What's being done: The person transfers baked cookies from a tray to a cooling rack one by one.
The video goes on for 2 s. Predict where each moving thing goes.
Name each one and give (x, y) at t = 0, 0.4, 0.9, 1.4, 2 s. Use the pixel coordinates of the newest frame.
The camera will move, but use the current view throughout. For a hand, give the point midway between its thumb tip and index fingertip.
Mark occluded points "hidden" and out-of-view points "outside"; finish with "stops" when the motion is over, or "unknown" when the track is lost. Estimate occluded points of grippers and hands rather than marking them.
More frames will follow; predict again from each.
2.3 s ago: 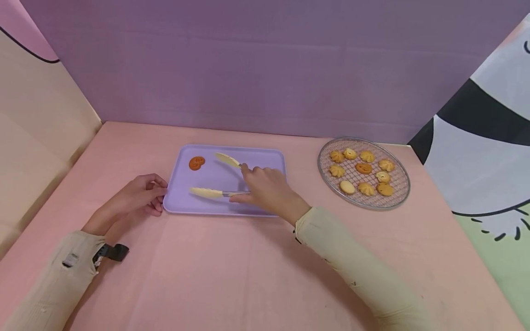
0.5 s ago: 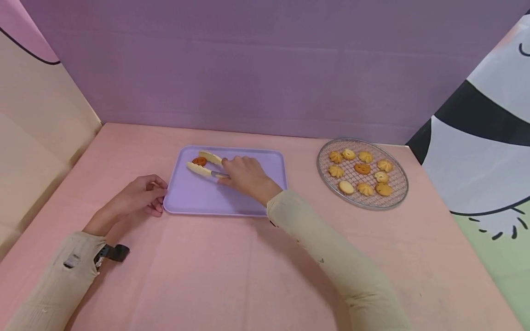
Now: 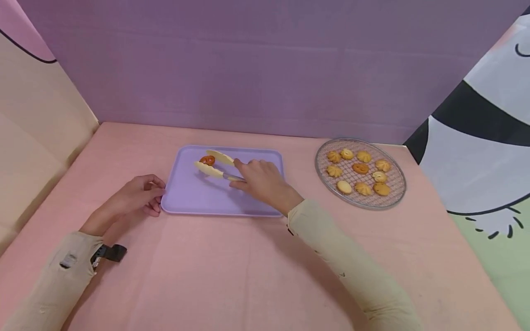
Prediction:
cream-tipped metal tongs: (228, 169) (244, 173) (268, 183) (295, 183) hidden
dark orange heart-shaped cookie: (207, 161) (220, 163) (242, 170) (267, 167) hidden
right hand: (244, 175) (259, 177) (283, 187) (308, 190) unknown

